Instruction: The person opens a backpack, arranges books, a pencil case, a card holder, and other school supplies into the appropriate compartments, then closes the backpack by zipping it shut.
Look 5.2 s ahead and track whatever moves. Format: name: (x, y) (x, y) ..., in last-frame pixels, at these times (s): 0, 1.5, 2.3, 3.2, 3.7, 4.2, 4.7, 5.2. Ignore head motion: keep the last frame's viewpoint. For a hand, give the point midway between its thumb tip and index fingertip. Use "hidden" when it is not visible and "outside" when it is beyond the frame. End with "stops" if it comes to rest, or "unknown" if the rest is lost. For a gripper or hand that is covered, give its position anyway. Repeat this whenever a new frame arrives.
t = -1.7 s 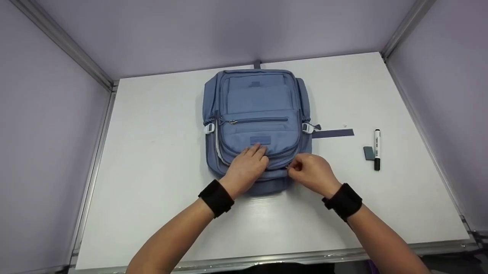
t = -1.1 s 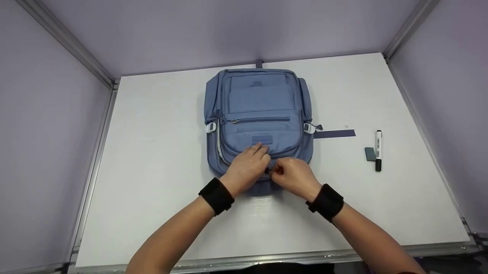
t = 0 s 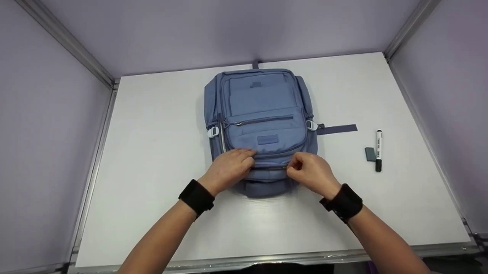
left hand: (250, 163) (258, 169) (251, 170) (236, 169) (233, 167) (234, 167) (228, 163) (224, 158)
right hand: (291, 169) (262, 172) (262, 167) (262, 166) (261, 166) (247, 166) stops

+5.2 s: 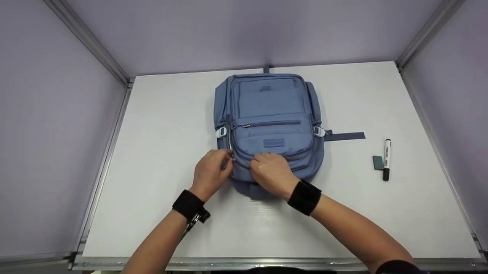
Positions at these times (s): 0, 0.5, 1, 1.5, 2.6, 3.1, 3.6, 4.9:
left hand: (231, 158) (230, 155) (227, 151) (226, 145) (223, 125) (224, 118) (224, 118) (232, 120)
right hand: (254, 166) (255, 166) (254, 166) (254, 167) (255, 166) (255, 167) (256, 168) (245, 149)

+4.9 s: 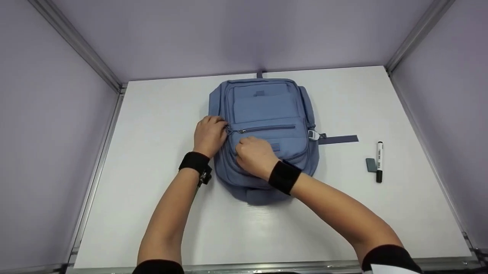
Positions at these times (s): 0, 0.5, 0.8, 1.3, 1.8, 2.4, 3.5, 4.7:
left hand: (227, 124) (226, 126) (225, 126) (225, 126) (225, 130) (224, 136) (225, 139) (235, 156)
right hand: (240, 154) (238, 152) (237, 152) (236, 152) (237, 152) (237, 153) (254, 161) (254, 159)

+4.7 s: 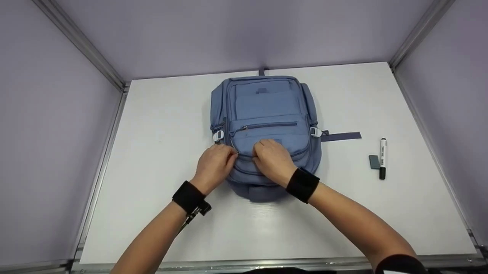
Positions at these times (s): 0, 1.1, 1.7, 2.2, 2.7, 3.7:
left hand: (237, 153) (237, 154) (241, 157) (254, 160) (262, 160) (261, 160)
right hand: (256, 156) (280, 157) (280, 155) (279, 155) (279, 155) (301, 151)

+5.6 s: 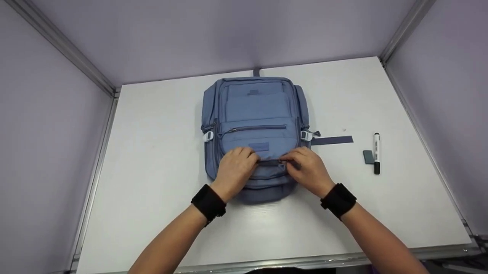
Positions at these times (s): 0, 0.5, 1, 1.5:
right hand: (284, 160) (297, 156) (303, 148) (305, 136)

